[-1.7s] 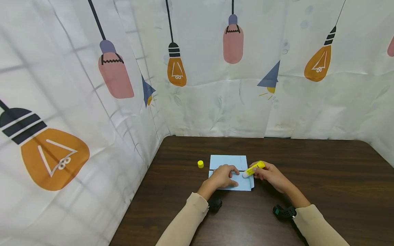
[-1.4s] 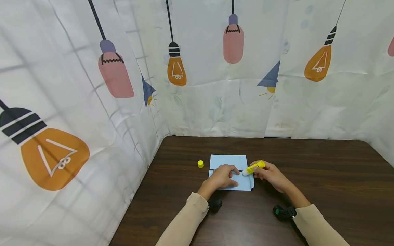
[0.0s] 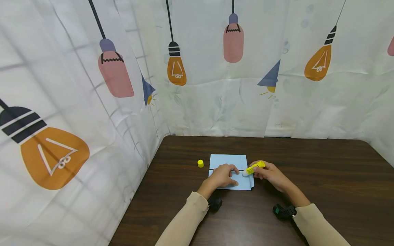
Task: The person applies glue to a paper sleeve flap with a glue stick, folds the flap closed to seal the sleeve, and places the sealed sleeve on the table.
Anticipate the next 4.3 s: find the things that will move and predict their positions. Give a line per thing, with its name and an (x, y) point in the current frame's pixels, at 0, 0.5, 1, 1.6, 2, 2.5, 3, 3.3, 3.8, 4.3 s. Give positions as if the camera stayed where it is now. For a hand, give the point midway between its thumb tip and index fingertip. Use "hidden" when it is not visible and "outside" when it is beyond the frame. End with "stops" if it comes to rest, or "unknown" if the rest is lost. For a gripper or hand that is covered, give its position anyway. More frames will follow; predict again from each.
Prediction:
yellow glue stick: (254, 168) (253, 171) (253, 173) (253, 175) (253, 176) (253, 176) (252, 176) (252, 176) (253, 174) (253, 172)

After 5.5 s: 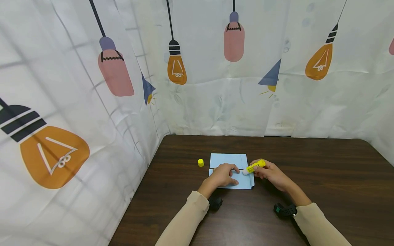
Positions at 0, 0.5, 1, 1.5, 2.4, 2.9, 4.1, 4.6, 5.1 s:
yellow glue stick: (254, 167) (254, 165) (254, 166) (254, 168) (254, 172) (253, 173) (254, 172) (259, 164) (266, 160)
right hand: (248, 168) (248, 167) (248, 168) (248, 169) (248, 172) (247, 173) (248, 171) (254, 164) (262, 159)

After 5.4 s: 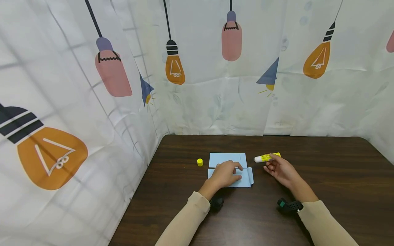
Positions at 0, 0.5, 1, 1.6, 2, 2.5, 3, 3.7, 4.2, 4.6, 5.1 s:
left hand: (237, 176) (245, 175) (249, 176) (250, 178) (246, 176) (243, 176) (241, 177) stops

